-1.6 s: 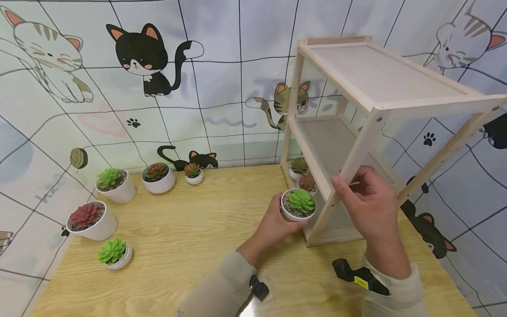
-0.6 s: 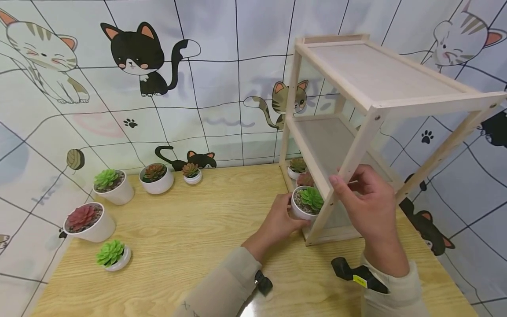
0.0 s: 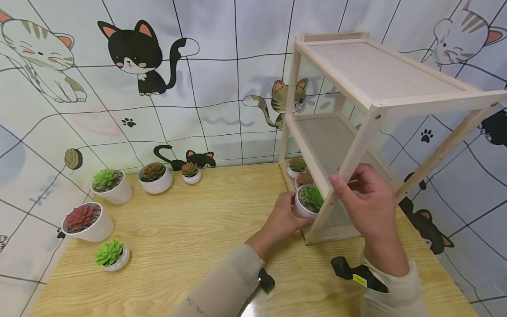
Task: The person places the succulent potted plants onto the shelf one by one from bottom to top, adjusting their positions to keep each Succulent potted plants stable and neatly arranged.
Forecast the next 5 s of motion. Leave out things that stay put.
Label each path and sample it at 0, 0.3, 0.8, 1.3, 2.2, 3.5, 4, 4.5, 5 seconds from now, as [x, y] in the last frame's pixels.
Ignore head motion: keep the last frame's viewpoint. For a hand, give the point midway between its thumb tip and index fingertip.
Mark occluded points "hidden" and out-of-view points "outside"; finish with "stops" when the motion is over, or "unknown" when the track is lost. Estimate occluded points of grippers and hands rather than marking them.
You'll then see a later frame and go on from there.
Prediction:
left hand: [311, 208] [310, 208] [310, 210] [312, 211] [291, 205] [212, 211] [182, 217] [131, 221] [105, 235]

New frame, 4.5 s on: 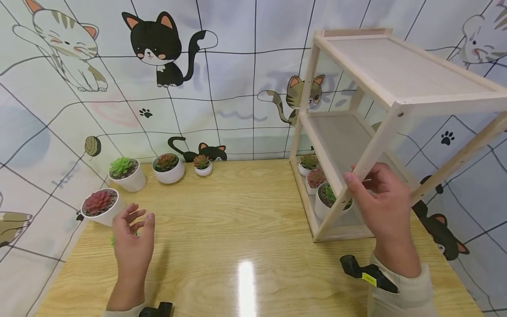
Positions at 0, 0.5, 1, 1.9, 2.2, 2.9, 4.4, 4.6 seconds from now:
green succulent in small white pot: [113, 240] [113, 240] [125, 237] [127, 235] [127, 233] [130, 225] [181, 192] [190, 188]
left hand: [146, 209] [121, 222] [130, 234] [135, 235] [135, 232] [140, 223] [187, 195] [195, 192]

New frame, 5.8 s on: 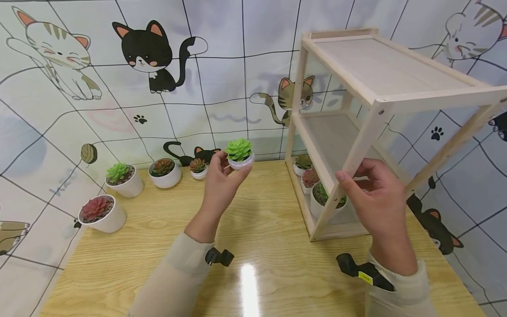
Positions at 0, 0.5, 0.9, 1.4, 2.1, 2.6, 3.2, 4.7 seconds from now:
green succulent in small white pot: [240, 154] [250, 138] [262, 121] [285, 117] [301, 119] [305, 116] [310, 114] [316, 114]
left hand: [244, 158] [254, 143] [266, 125] [288, 122] [302, 124] [306, 120] stops

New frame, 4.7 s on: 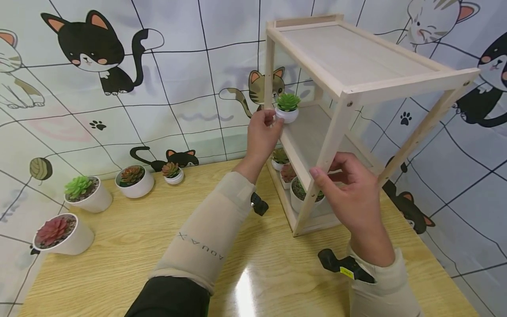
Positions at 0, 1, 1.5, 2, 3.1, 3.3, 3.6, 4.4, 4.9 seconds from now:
red succulent in large white pot: [63, 234] [63, 234] [63, 234] [63, 234] [63, 234] [63, 234] [43, 235] [47, 235] [47, 234]
left hand: [282, 116] [249, 127] [205, 152] [160, 176] [57, 207] [44, 219] [46, 226] [64, 229] [67, 229]

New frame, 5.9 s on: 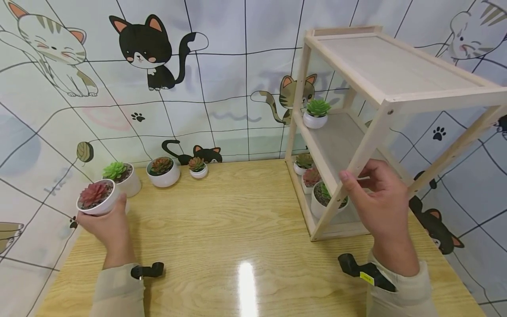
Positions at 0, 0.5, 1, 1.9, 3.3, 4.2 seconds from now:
red succulent in large white pot: [98, 199] [111, 187] [135, 179] [185, 167] [262, 129] [305, 124]
left hand: [105, 198] [118, 186] [141, 179] [191, 167] [268, 132] [311, 128]

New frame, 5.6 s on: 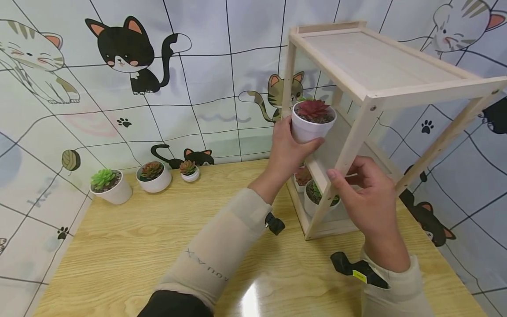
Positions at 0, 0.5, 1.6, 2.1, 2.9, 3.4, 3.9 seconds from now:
red succulent in large white pot: [313, 121] [317, 120] [325, 120] stops
left hand: [315, 127] [314, 129] [313, 136] [312, 136] [279, 139] [241, 152] [210, 166]

